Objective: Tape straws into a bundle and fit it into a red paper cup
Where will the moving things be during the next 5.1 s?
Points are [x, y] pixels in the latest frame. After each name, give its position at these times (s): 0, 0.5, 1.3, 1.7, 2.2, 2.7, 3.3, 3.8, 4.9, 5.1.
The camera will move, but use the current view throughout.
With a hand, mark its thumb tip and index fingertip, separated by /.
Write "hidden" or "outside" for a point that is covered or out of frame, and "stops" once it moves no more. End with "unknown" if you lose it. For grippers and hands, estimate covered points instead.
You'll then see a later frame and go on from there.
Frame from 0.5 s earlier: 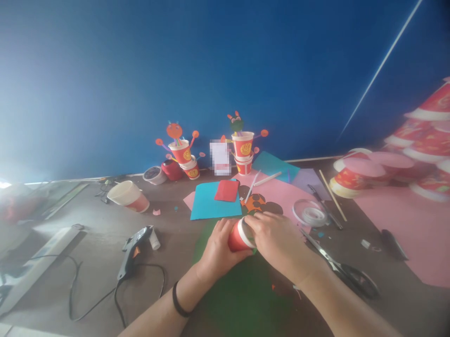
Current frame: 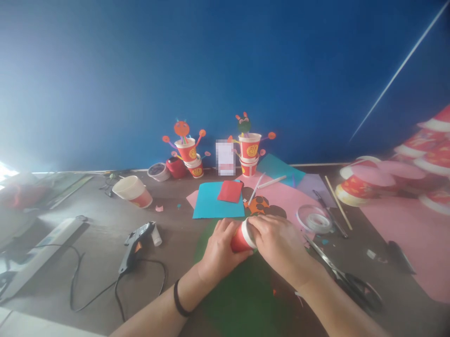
red paper cup: [243, 236] [243, 237] [247, 242] [247, 243] [250, 251] [245, 243] [228, 237] [228, 236] [237, 256] [237, 259]
bundle of green and blue straws: hidden hidden hidden hidden [287, 285] [263, 250] [227, 206] [230, 207] [252, 234] [258, 242]
left hand: [252, 249]/[245, 228] [252, 250]/[247, 226] [251, 256]/[249, 233] [251, 254]/[249, 232] [246, 263]/[249, 231] [248, 273]/[244, 221] [236, 263]/[246, 232] [237, 256]/[242, 224] [237, 300]/[247, 242] [238, 307]/[253, 246]
right hand: [261, 228]/[253, 231] [254, 225]/[247, 228] [254, 228]/[249, 218] [259, 233]/[253, 218] [256, 232]/[252, 231] [252, 221]/[253, 226] [245, 221]/[247, 226] [241, 230]/[247, 233] [249, 246]/[244, 224] [242, 254]/[236, 243]

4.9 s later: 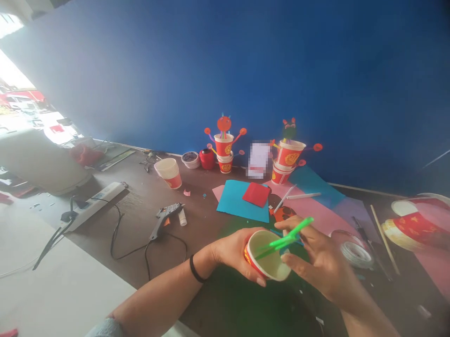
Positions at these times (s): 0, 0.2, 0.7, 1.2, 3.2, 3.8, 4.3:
red paper cup: [266, 256] [265, 260] [267, 257] [267, 256] [276, 245] [274, 245] [272, 247]
bundle of green and blue straws: [287, 241] [294, 250] [293, 246] [290, 243] [280, 220] [290, 220] [285, 222]
left hand: [263, 298]/[277, 247] [265, 304]/[284, 253] [264, 296]/[282, 245] [267, 297]/[285, 241] [263, 228]/[268, 225] [258, 229]/[265, 225] [266, 231]/[261, 234]
right hand: [283, 251]/[279, 229] [274, 257]/[269, 244] [270, 247]/[268, 246] [269, 244]/[268, 243] [274, 236]/[276, 216] [277, 233]/[277, 220] [273, 237]/[271, 222]

